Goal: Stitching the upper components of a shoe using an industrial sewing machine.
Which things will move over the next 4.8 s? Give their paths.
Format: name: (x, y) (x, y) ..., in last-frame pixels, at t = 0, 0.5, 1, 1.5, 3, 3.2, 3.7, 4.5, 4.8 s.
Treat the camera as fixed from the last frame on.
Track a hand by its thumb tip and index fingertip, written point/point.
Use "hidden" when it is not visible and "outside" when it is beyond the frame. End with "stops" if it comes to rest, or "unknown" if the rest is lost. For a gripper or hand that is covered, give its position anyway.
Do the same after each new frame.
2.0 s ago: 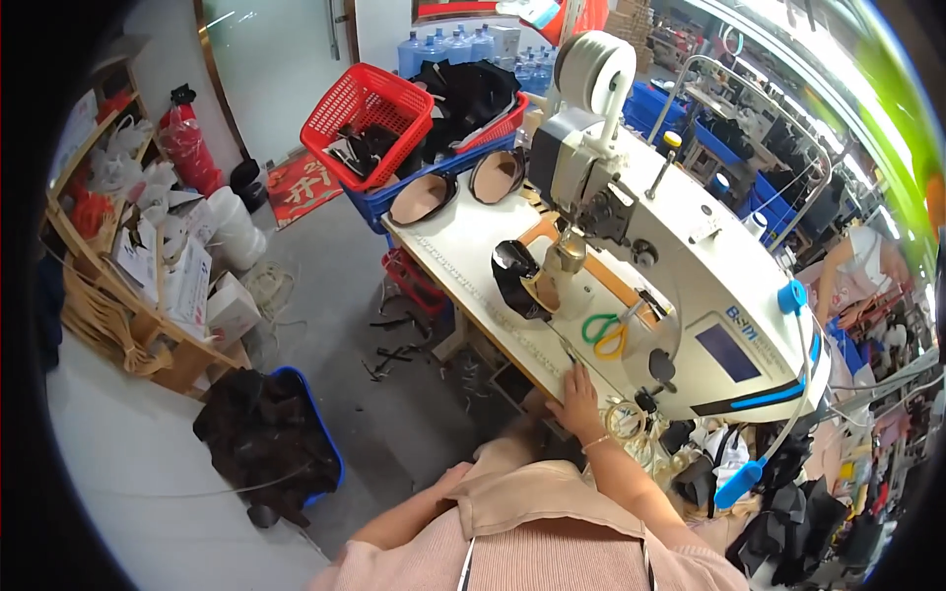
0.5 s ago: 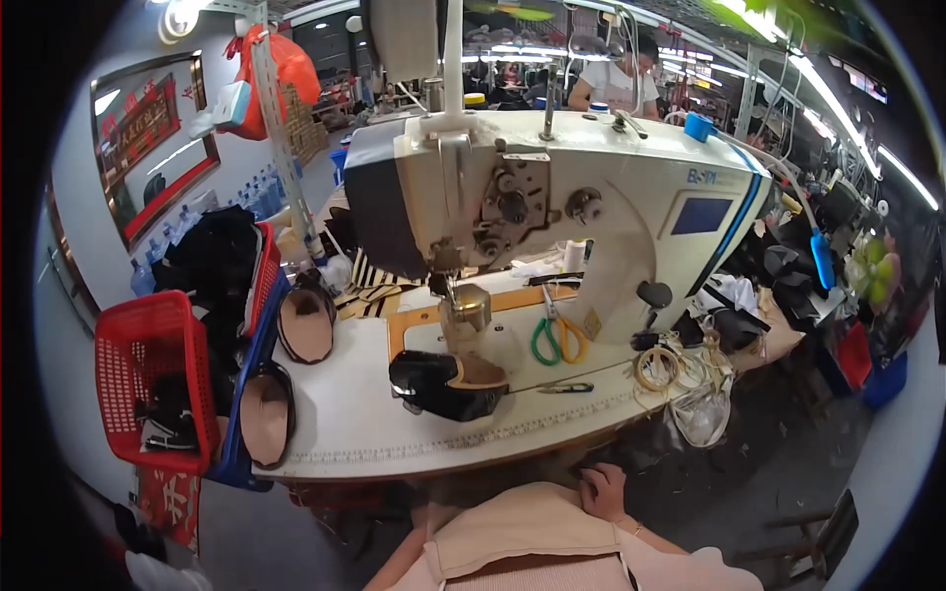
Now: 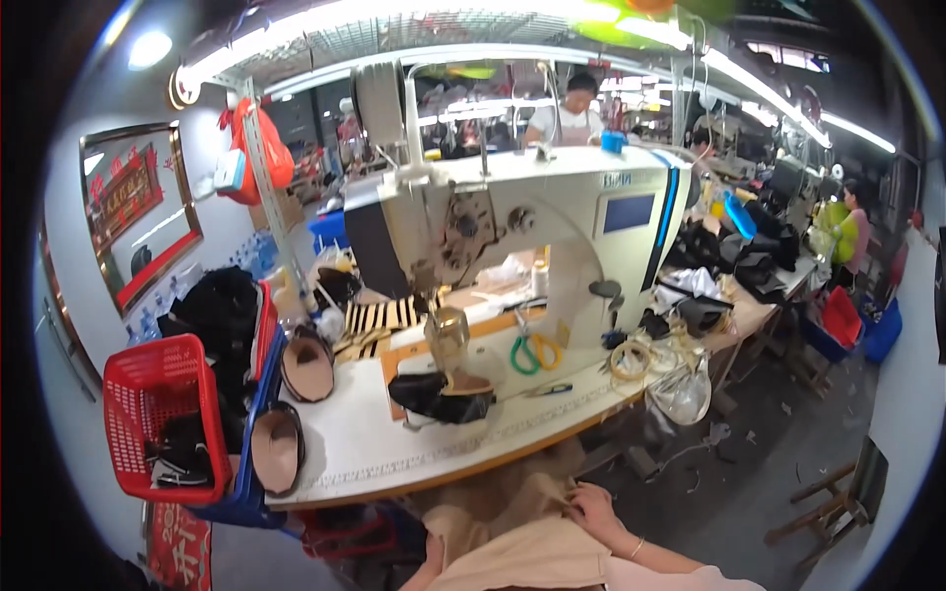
black patent shoe upper with tan lining: (440, 396) (440, 396) (440, 396) (422, 370) (418, 373) (391, 371) (419, 419) stops
hinged metal bobbin cover: (449, 328) (449, 328) (452, 305) (490, 317) (496, 328) stops
left hand: (439, 501)/(425, 485) (447, 516)/(435, 483) (428, 465)/(397, 434) (381, 395)/(382, 379) (419, 403)/(418, 391) (414, 431)/(417, 399) (424, 434)/(421, 428) stops
right hand: (565, 507)/(573, 501) (563, 502)/(567, 500) (462, 344)/(457, 313) (510, 355)/(510, 334) (465, 373)/(464, 365) (490, 386)/(482, 379) (471, 450)/(452, 433) (447, 437)/(445, 417) (439, 433)/(440, 420)

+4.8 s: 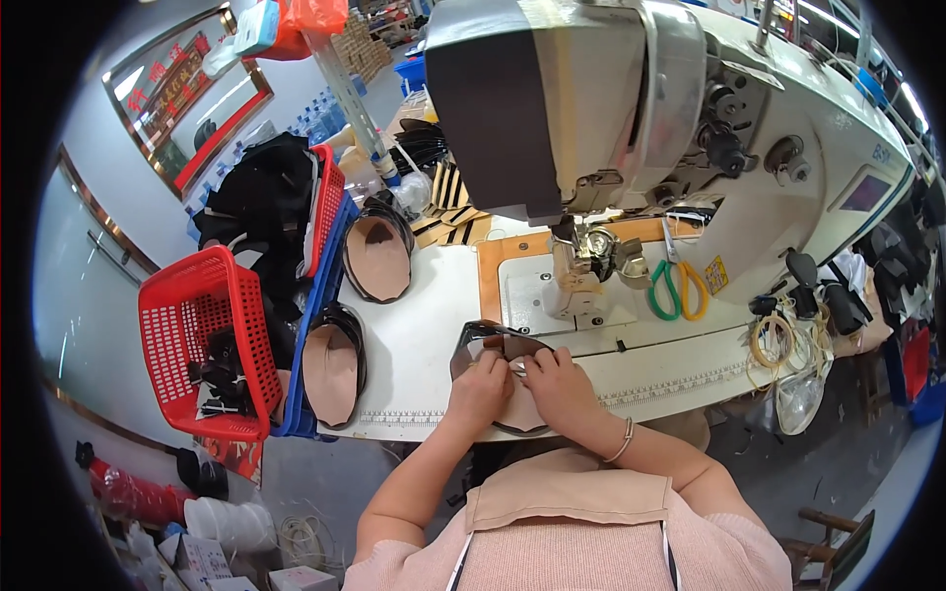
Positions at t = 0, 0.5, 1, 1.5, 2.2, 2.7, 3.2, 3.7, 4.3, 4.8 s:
black patent shoe upper with tan lining: (506, 374) (506, 368) (514, 373) (475, 356) stops
small dark thread snips: hidden hidden (657, 275) hidden hidden hidden hidden hidden (663, 273) (660, 378)
empty metal bobbin: hidden hidden hidden hidden hidden hidden hidden hidden (638, 263) (666, 350)
left hand: (504, 372)/(503, 369) (504, 371)/(500, 363) (471, 360)/(462, 348) (583, 316)/(600, 281) (581, 442)/(592, 426) (574, 448)/(589, 431) (577, 446)/(593, 430) (570, 449)/(591, 429) (583, 416)/(589, 401) (641, 377)/(641, 358)
right hand: (528, 381)/(532, 364) (529, 379)/(526, 368) (642, 267)/(653, 237) (596, 322)/(587, 316) (632, 258)/(619, 245) (626, 259)/(625, 236) (628, 259)/(614, 245) (625, 258)/(608, 249) (639, 259)/(645, 242) (649, 362)/(650, 361)

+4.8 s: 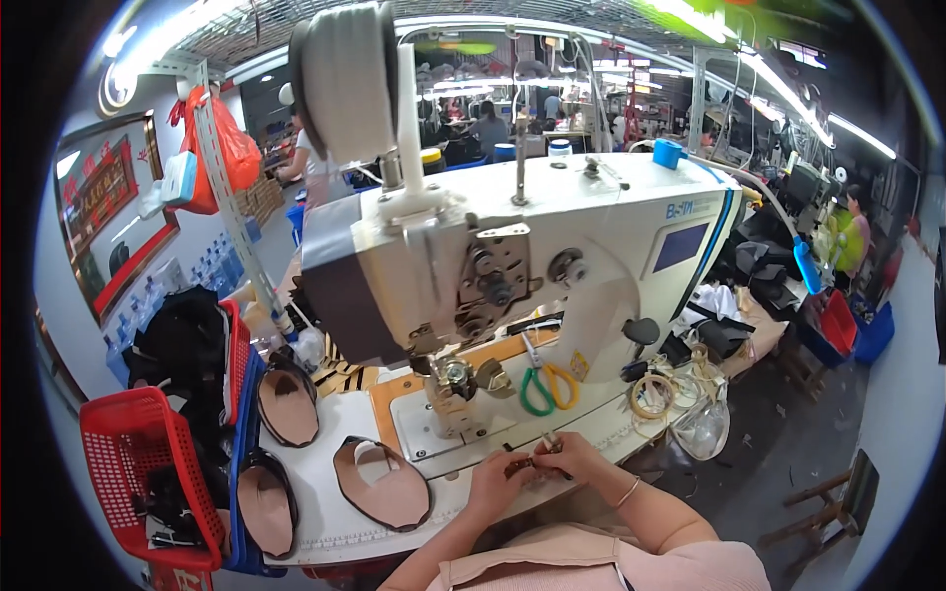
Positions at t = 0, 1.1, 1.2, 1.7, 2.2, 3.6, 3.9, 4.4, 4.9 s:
small dark thread snips: (553, 467) (625, 377) (614, 376) (611, 388) (651, 274) hidden hidden hidden hidden
empty metal bobbin: (548, 443) (603, 362) (585, 362) (579, 319) (571, 266) stops
left hand: (531, 470)/(526, 456) (564, 282)/(573, 270) (549, 279)/(554, 270) (573, 347)/(593, 313) (589, 468)/(594, 454) (556, 480)/(559, 463) (550, 478)/(553, 459) (558, 464)/(561, 450) (518, 474)/(518, 456)
right hand: (535, 457)/(538, 456) (593, 376)/(609, 351) (579, 378)/(595, 356) (583, 391)/(593, 365) (629, 235)/(612, 229) (575, 303)/(575, 304) (563, 301)/(568, 299) (589, 291)/(585, 292) (587, 302)/(579, 320)

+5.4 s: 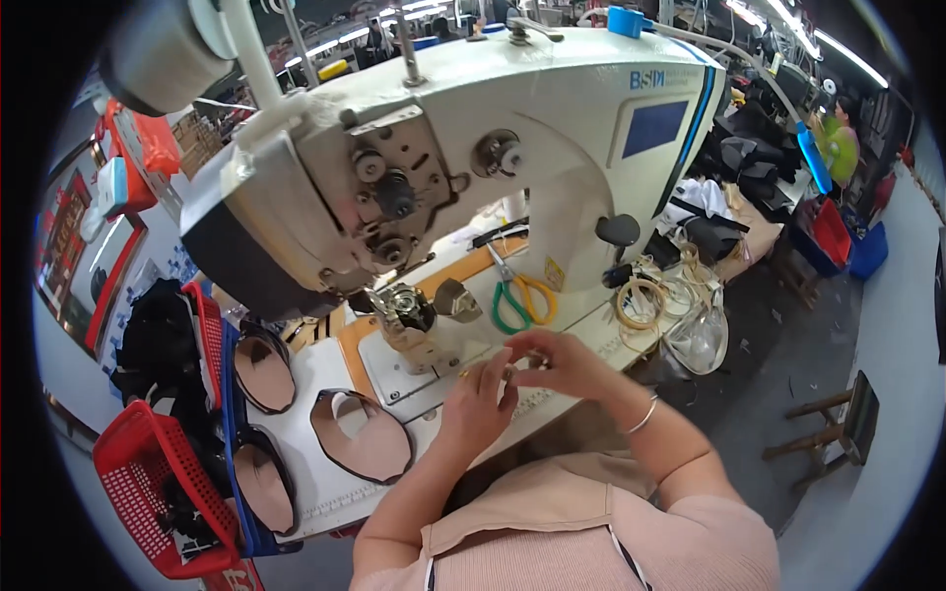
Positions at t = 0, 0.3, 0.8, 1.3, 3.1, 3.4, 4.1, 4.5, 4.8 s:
small dark thread snips: hidden hidden hidden hidden (420, 396) (445, 358) hidden hidden hidden
bobbin full of white thread: (519, 362) (781, 334) (539, 376) hidden (400, 414) (409, 418) hidden hidden hidden
left hand: (510, 385)/(507, 350) (529, 356)/(529, 336) (526, 366)/(525, 361) (541, 356)/(534, 349) (390, 415)/(389, 384) (403, 421)/(380, 386) (403, 337)/(390, 326) (391, 322)/(384, 318) (393, 335)/(389, 323)
right hand: (515, 378)/(507, 349) (792, 337)/(775, 323) (539, 376)/(527, 369) (553, 374)/(545, 367) (431, 404)/(416, 387) (435, 369)/(429, 355) (433, 292)/(433, 277) (429, 299)/(413, 295) (439, 302)/(415, 298)

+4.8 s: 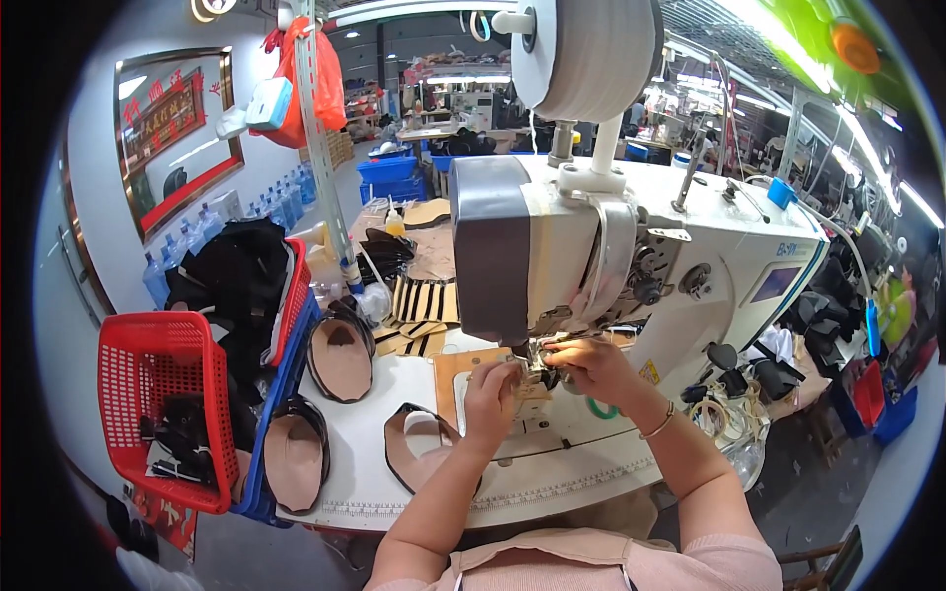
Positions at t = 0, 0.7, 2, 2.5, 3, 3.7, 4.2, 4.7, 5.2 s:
clear oil bottle with red nozzle: hidden hidden (784, 353) (586, 460) (600, 429) (724, 420) hidden hidden hidden
left hand: (507, 377)/(511, 366) (497, 375)/(504, 363) (502, 392)/(510, 371) (507, 397)/(518, 372) (512, 399)/(520, 370) (493, 391)/(503, 362) (491, 400)/(492, 370) (506, 394)/(503, 370) (521, 381)/(515, 374)
right hand: (563, 365)/(549, 354) (753, 363)/(754, 362) (795, 351)/(798, 344) (594, 438)/(566, 430) (610, 391)/(570, 395) (728, 421)/(735, 402) (722, 338)/(724, 328) (755, 371)/(755, 368) (824, 235)/(820, 243)

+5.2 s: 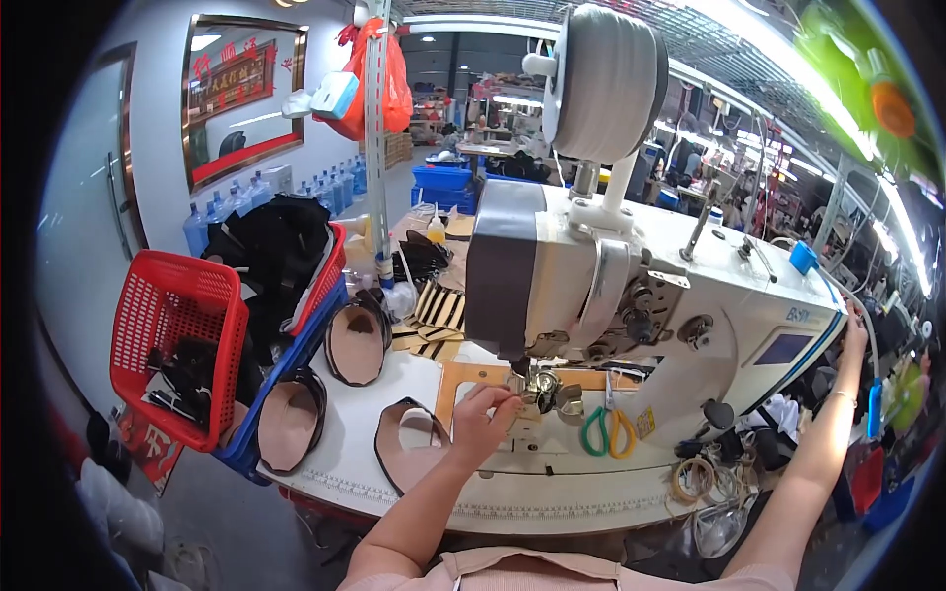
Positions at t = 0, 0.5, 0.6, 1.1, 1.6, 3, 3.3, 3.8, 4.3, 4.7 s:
black patent shoe upper with tan lining: (411, 445) (411, 445) (411, 445) (411, 445) (411, 445) (449, 477) (457, 479) (454, 466) (425, 456) (425, 456)
left hand: (514, 401)/(510, 393) (503, 394)/(504, 391) (498, 394)/(499, 391) (485, 370)/(482, 358) (408, 433)/(407, 420) (363, 429)/(418, 426) (397, 449)/(432, 434) (432, 495)/(442, 482) (421, 482)/(428, 473) (422, 482)/(428, 471)
right hand: (849, 304)/(844, 312) (839, 328)/(834, 331) (847, 314)/(839, 314) (729, 424)/(722, 414) (615, 381)/(607, 372) (484, 496)/(479, 483) (492, 497)/(491, 488) (500, 463)/(509, 426) (458, 496)/(454, 476) (456, 494)/(454, 475)

